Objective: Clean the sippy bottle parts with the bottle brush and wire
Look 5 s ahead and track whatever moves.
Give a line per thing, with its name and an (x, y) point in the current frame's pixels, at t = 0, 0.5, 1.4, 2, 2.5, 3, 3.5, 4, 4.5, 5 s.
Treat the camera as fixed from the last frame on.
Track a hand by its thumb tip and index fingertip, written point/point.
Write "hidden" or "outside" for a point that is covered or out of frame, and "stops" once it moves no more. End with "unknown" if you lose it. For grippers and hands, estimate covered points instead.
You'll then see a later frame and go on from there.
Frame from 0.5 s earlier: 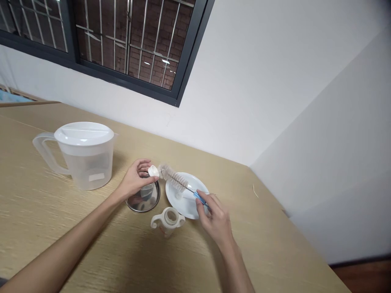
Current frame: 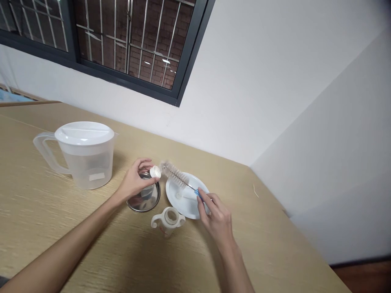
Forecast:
bottle brush with blue handle: (186, 184) (185, 185) (191, 183) (190, 182) (187, 184) (190, 181) (192, 180) (191, 181) (195, 179) (208, 174)
small white cap ring: (155, 172) (156, 172) (155, 171) (154, 170) (156, 165) (157, 169) (156, 166) (155, 165) (143, 165) (140, 177)
left hand: (158, 179)/(152, 161) (160, 179)/(150, 163) (159, 177)/(154, 163) (158, 175)/(154, 165) (153, 167)/(154, 164) (156, 172)/(157, 166) (154, 169)/(155, 165) (152, 168)/(151, 161) (145, 169)/(144, 161) (141, 182)/(143, 175)
right hand: (201, 201)/(198, 189) (199, 202)/(195, 189) (203, 199)/(202, 188) (203, 200)/(202, 189) (201, 202)/(199, 190) (203, 199)/(202, 189) (203, 200)/(202, 189) (202, 201)/(201, 189) (206, 199)/(206, 188) (217, 195)/(220, 186)

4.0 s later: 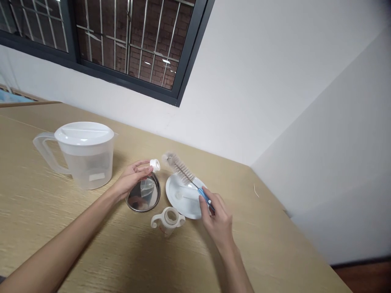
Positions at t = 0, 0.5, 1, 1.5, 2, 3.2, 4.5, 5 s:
bottle brush with blue handle: (191, 181) (195, 179) (208, 173) (230, 173) (239, 173) (240, 173) (196, 182) (198, 179)
small white cap ring: (155, 165) (142, 165) (139, 177) (144, 178) (149, 178) (149, 178) hidden hidden
clear silicone nipple: (178, 195) (178, 195) (178, 195) (178, 195) hidden (182, 182) (155, 171) (155, 170)
left hand: (152, 168)/(151, 161) (145, 169)/(144, 161) (141, 182)/(143, 175) (152, 169)/(148, 176) (187, 198)/(187, 188) (186, 189)/(187, 181) (160, 174)/(152, 161) (158, 173)/(151, 163)
right hand: (202, 200)/(200, 188) (206, 198)/(206, 188) (217, 195)/(219, 186) (234, 192)/(236, 185) (243, 193)/(243, 186) (245, 193)/(244, 186) (210, 198)/(207, 187) (208, 196)/(207, 186)

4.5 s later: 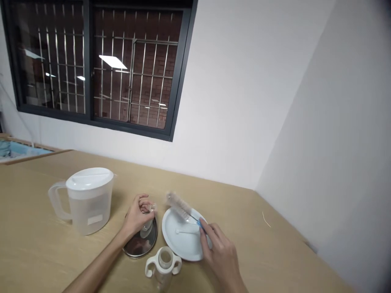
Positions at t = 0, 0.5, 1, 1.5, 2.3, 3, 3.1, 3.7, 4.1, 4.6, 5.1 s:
bottle brush with blue handle: (189, 215) (190, 212) (188, 212) (186, 214) (185, 215) (190, 214) (186, 215) (185, 219) (185, 219) (182, 217) (179, 217)
left hand: (156, 211)/(148, 197) (152, 209)/(147, 200) (150, 208)/(147, 200) (149, 207)/(147, 199) (147, 205)/(147, 200) (147, 208)/(149, 203) (147, 208)/(149, 204) (149, 210)/(153, 206) (149, 211)/(154, 208) (150, 204)/(148, 204) (147, 203)/(150, 206)
right hand: (204, 232)/(199, 219) (202, 231)/(200, 219) (201, 232)/(199, 220) (199, 234)/(197, 221) (199, 233)/(197, 221) (201, 231)/(199, 221) (198, 233)/(196, 221) (199, 233)/(196, 222) (198, 232)/(195, 223) (197, 236)/(194, 222) (196, 236)/(192, 222)

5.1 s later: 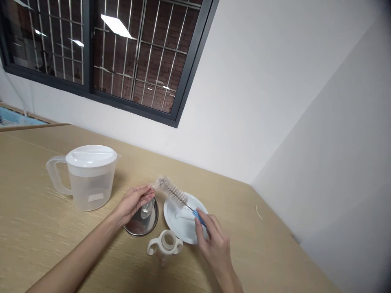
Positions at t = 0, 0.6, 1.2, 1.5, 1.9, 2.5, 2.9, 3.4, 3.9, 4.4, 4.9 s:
bottle brush with blue handle: (184, 203) (188, 201) (189, 201) (185, 204) (187, 202) (188, 201) (187, 203) (188, 202) (190, 203) (192, 201) (203, 199)
clear silicone nipple: (155, 186) (154, 185) (154, 185) (154, 185) (154, 188) (153, 191) (154, 191) (151, 194) (146, 191) (137, 203) (137, 208)
left hand: (151, 186)/(153, 189) (151, 188)/(154, 189) (151, 187)/(153, 189) (151, 187)/(151, 189) (155, 191)/(149, 182) (154, 195)/(152, 185) (154, 197)/(153, 186) (153, 198)/(153, 188) (148, 194)/(147, 180) (140, 205)/(143, 191) (142, 187)/(144, 189)
right hand: (199, 223)/(197, 209) (200, 220)/(198, 208) (201, 221)/(199, 208) (199, 221)/(196, 209) (200, 222)/(199, 209) (201, 221)/(199, 208) (200, 221)/(197, 209) (202, 221)/(199, 209) (203, 221)/(201, 209) (204, 219)/(203, 208) (211, 216)/(212, 207)

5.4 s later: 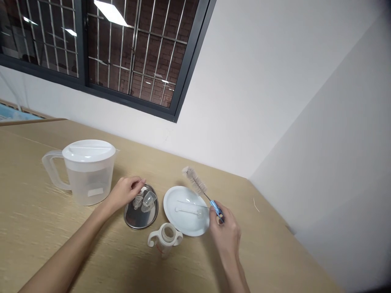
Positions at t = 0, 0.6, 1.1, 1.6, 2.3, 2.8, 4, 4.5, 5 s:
bottle brush with blue handle: (205, 194) (204, 193) (204, 193) (215, 193) (217, 209) (209, 220) (210, 225) stops
thin cleaning wire: (192, 203) (192, 203) (192, 203) (192, 203) (192, 203) (192, 203) (204, 205) (215, 208) (237, 199)
left hand: (145, 181)/(142, 190) (148, 183)/(151, 183) (142, 173)/(143, 184) (141, 172)/(140, 179) (142, 173)/(140, 186) (147, 180)/(141, 189) (145, 177)/(133, 188) (151, 182)/(149, 191) (199, 216)/(197, 205)
right hand: (213, 208)/(214, 203) (213, 208)/(214, 202) (213, 208)/(213, 202) (222, 207)/(224, 202) (224, 220)/(222, 219) (210, 232)/(216, 235) (221, 208)/(218, 212) (236, 210)/(230, 212) (253, 216)/(245, 215)

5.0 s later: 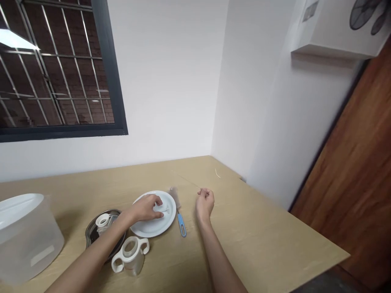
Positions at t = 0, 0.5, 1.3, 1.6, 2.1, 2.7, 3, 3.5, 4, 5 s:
clear straw with round end: (162, 212) (166, 206) (118, 199) (110, 215) (110, 223) (112, 225) (111, 224) (115, 222) stops
thin cleaning wire: (189, 181) (191, 181) (178, 180) (127, 179) (106, 202) (107, 200) (106, 202) (102, 204) (104, 205) (111, 206)
left hand: (162, 214)/(161, 204) (169, 214)/(169, 207) (118, 202)/(114, 194) (108, 218)/(104, 210) (109, 226)/(104, 218) (110, 228)/(105, 218) (109, 228)/(105, 217) (110, 226)/(109, 215) (111, 224)/(110, 214) (113, 224)/(112, 215)
right hand: (205, 188)/(201, 191) (205, 188)/(202, 190) (191, 176)/(192, 180) (146, 165)/(150, 169) (121, 177)/(123, 180) (119, 178)/(121, 182) (117, 180)/(120, 183) (107, 187)/(108, 192) (106, 188)/(107, 193) (107, 194)/(109, 200)

